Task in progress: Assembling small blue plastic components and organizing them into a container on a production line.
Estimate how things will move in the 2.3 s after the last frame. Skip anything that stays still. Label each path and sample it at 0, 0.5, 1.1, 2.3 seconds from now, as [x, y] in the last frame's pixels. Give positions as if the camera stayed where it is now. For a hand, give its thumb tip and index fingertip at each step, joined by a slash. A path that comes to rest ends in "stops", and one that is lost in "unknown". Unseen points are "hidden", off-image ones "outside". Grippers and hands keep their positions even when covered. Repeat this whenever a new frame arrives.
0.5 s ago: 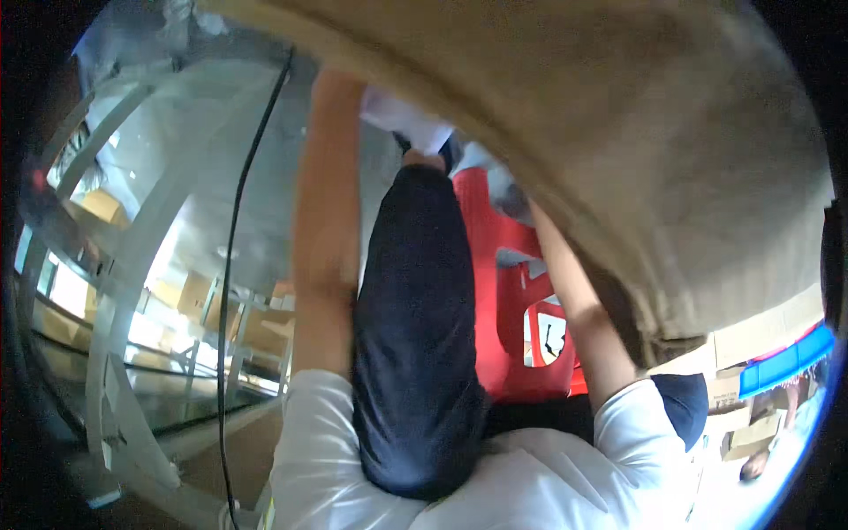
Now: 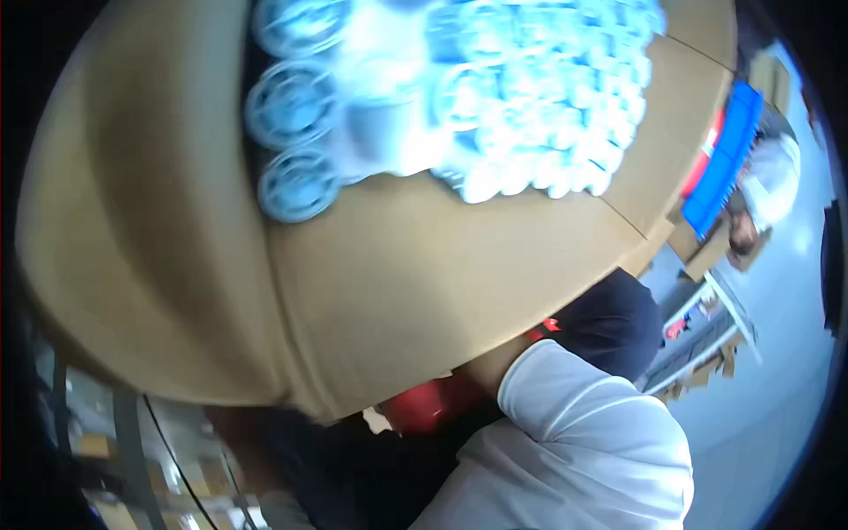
left hand: [255, 344]/[247, 335] [240, 323]/[236, 314] [230, 345]/[230, 338] [385, 356]/[379, 303]
right hand: [384, 268]/[382, 243] [378, 287]/[376, 261] [371, 289]/[368, 261] [487, 461]/[481, 419]

